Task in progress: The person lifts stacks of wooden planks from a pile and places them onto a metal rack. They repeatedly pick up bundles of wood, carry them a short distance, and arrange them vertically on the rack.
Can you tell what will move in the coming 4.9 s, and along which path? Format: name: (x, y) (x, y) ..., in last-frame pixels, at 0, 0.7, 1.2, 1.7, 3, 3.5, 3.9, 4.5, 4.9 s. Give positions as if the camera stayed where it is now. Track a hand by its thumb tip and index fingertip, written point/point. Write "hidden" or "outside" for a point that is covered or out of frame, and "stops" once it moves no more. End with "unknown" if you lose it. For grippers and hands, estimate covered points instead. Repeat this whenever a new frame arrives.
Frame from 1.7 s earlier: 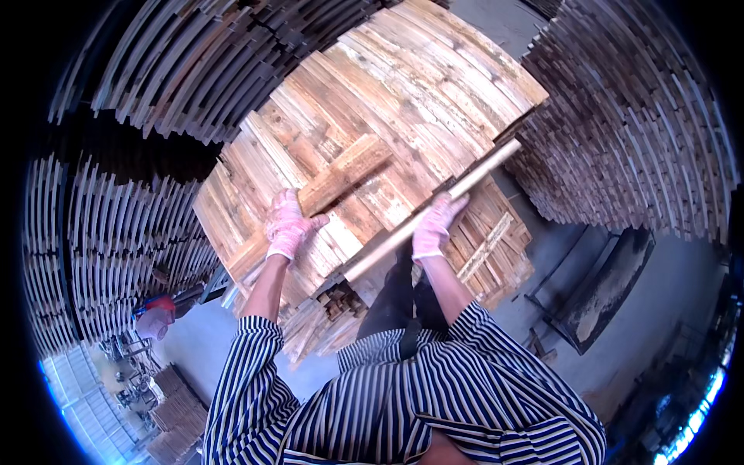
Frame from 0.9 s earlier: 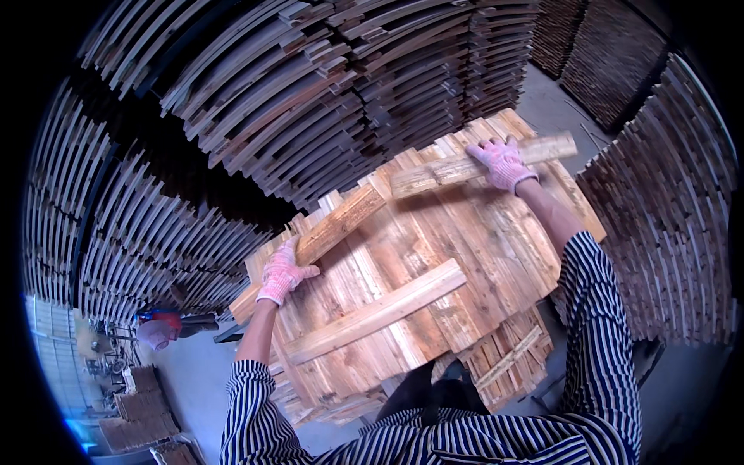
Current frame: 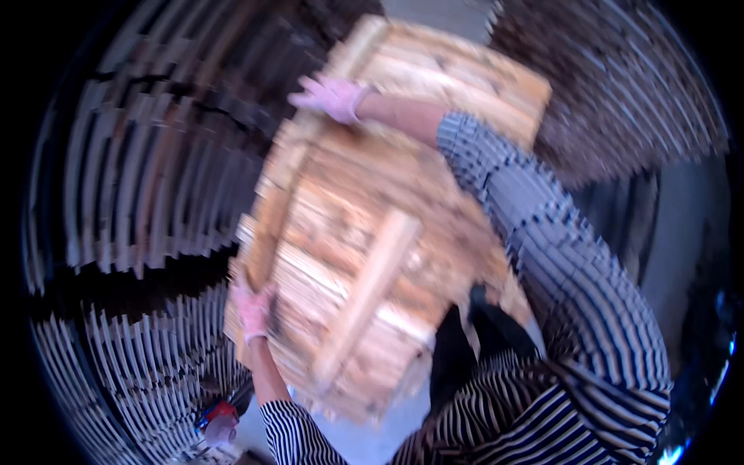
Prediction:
orange-brown wooden plank: (263, 250) (250, 291) stops
pale speckled wooden plank: (343, 76) (320, 99) stops
light pinkish wooden plank: (366, 296) (366, 296) (328, 299) (354, 300) (380, 336) (372, 352) stops
tan knotty wooden plank: hidden (485, 222) (511, 237) (632, 174) (486, 153) (481, 160) stops
pale yellow wooden plank: (519, 251) (519, 251) (519, 251) (519, 251) (519, 251) (519, 251) (518, 248) (477, 261) (468, 264)
small bundle of wooden planks: hidden hidden hidden hidden hidden hidden (476, 259) (473, 275) (483, 275)
left hand: (278, 288)/(238, 263) (353, 320)/(302, 303) (330, 336)/(290, 315) (373, 314)/(328, 298) (396, 350)/(358, 330) (453, 369)/(429, 338) (461, 290)/(464, 299) (462, 276)/(471, 278) (460, 281)/(471, 286)
right hand: (319, 105)/(293, 101) (487, 244)/(499, 237) (511, 238)/(504, 235) (656, 167)/(621, 115) (497, 140)/(467, 136) (533, 153)/(554, 128) (509, 262)/(528, 256) (489, 285)/(496, 265) (478, 292)/(489, 275)

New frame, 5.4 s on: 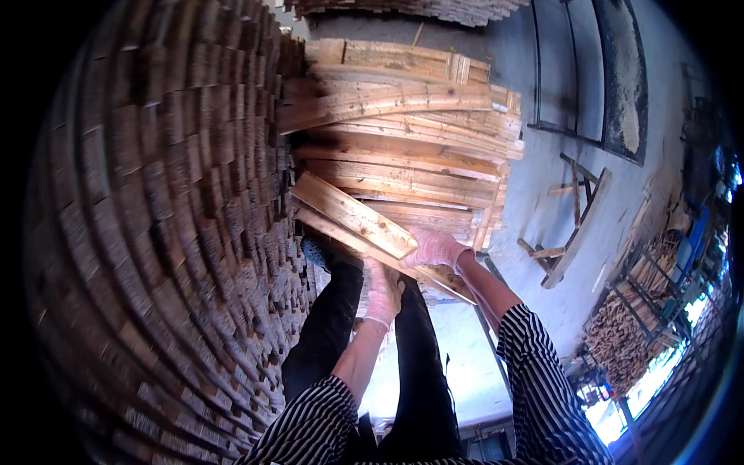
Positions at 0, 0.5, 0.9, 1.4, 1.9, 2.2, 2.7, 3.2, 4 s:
orange-brown wooden plank: (123, 422) (123, 422) (123, 422) (123, 422) (123, 422) (132, 375) (119, 379) (125, 445) (125, 445)
pale yellow wooden plank: (355, 216) (384, 238) (415, 275) hidden (94, 412) (87, 405) (81, 398) (85, 388) (189, 447)
small bundle of wooden planks: (378, 253) (393, 305) (392, 313) hidden (124, 429) (122, 440) (117, 441) (114, 412) (98, 399)
left hand: (369, 256)/(389, 253) (395, 286)/(389, 272) (389, 244)/(406, 247) unknown
right hand: (401, 268)/(408, 229) (401, 300)/(404, 263) (400, 242)/(389, 240) unknown

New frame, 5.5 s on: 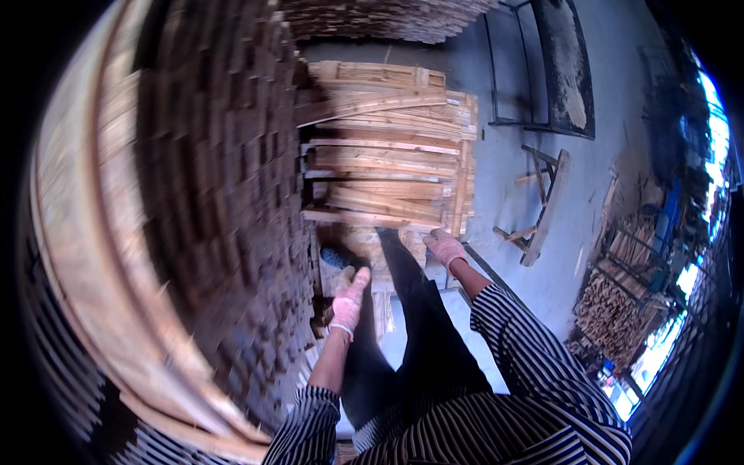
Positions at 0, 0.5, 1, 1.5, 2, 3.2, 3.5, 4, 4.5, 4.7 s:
bundle of reddish wooden planks: (378, 203) (382, 202) (374, 211) (366, 220) (392, 243) (140, 355) (182, 461) (208, 456) stops
left hand: (360, 270)/(357, 267) (347, 196)/(345, 203) (351, 218)/(347, 229) (348, 222)/(359, 219) (360, 228)/(368, 230) (176, 395)/(172, 357) outside/(181, 433) (200, 453)/(198, 436) (202, 456)/(198, 438) (195, 460)/(187, 438)
right hand: (425, 238)/(432, 234) (435, 194)/(457, 180) (420, 224)/(426, 213) (397, 220)/(394, 207) (391, 229)/(391, 235) (92, 381)/(80, 255) (69, 245)/(54, 197) (119, 359)/(88, 340) outside/(169, 435) outside/(174, 442)

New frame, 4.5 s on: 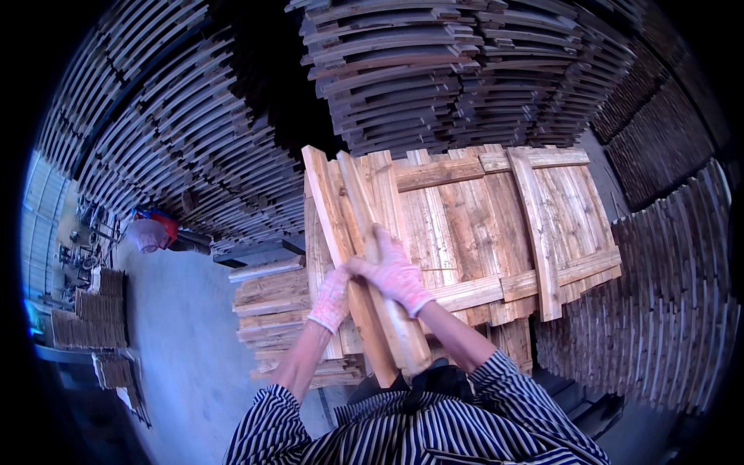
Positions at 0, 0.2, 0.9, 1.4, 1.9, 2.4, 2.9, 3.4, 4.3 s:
bundle of reddish wooden planks: (366, 267) (364, 270) (369, 263) (381, 252) (335, 259) (354, 248) stops
thick bundle of wooden planks: (483, 359) (483, 359) (483, 359) (483, 359) (483, 359) (483, 359) (483, 359) (483, 359) (458, 361)
left hand: (348, 256)/(358, 255) (344, 245)/(358, 241) (362, 243)/(370, 236) (373, 222)/(393, 227) (301, 229)/(303, 232) (308, 237)/(317, 245) (263, 248)/(287, 258) (394, 333)/(394, 344) (453, 334)/(454, 344)
right hand: (351, 259)/(376, 228) (360, 273)/(378, 235) (371, 261)/(397, 228) (417, 239)/(437, 214) (453, 235)/(467, 214) (493, 220)/(504, 205) (466, 255)/(472, 246) (474, 400)/(471, 403) (465, 405)/(455, 407)

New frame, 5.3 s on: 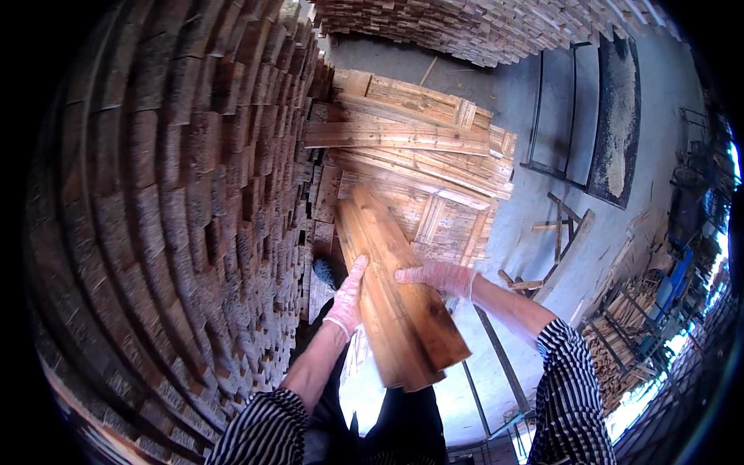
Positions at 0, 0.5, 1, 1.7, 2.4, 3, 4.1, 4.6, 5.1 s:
thick bundle of wooden planks: (393, 288) (381, 294) (359, 402) (78, 336) (131, 391) (146, 380) (124, 335) (68, 303) (77, 295)
left hand: (362, 257)/(379, 258) (358, 261)/(366, 265) outside/(238, 452) unknown
right hand: (397, 275)/(391, 262) (386, 282)/(379, 274) outside/(464, 459) unknown

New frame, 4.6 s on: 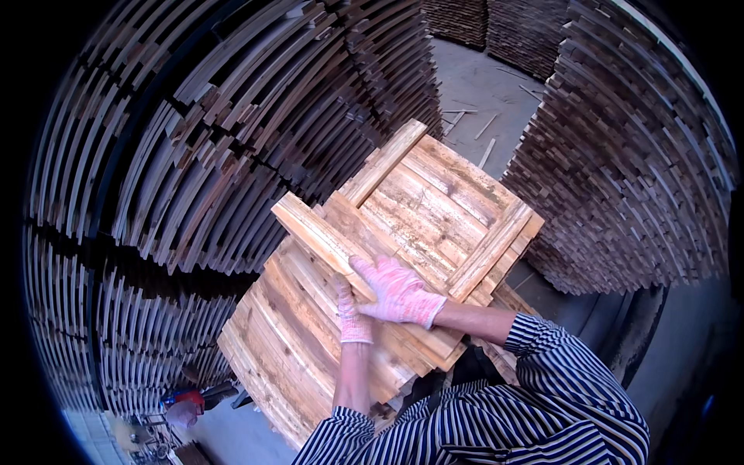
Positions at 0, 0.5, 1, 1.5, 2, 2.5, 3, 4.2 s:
thick bundle of wooden planks: (366, 277) (376, 282) (383, 270) (395, 252) (400, 209) (417, 231) (417, 231) hidden
bundle of narrow wooden planks: hidden hidden hidden hidden hidden hidden (540, 333) (491, 337)
left hand: (341, 274)/(356, 262) (346, 262)/(365, 254) (357, 246)/(382, 241) (365, 233)/(389, 224) (402, 201)/(408, 191) (451, 260)/(414, 218) (442, 250)/(410, 209) (474, 326)/(480, 333)
right hand: (361, 303)/(362, 255) (393, 274)/(396, 234) (426, 236)/(427, 206) (433, 210)/(435, 183) (430, 224)/(424, 191) (462, 198)/(454, 181) (525, 263)/(533, 256) (499, 353)/(512, 343)

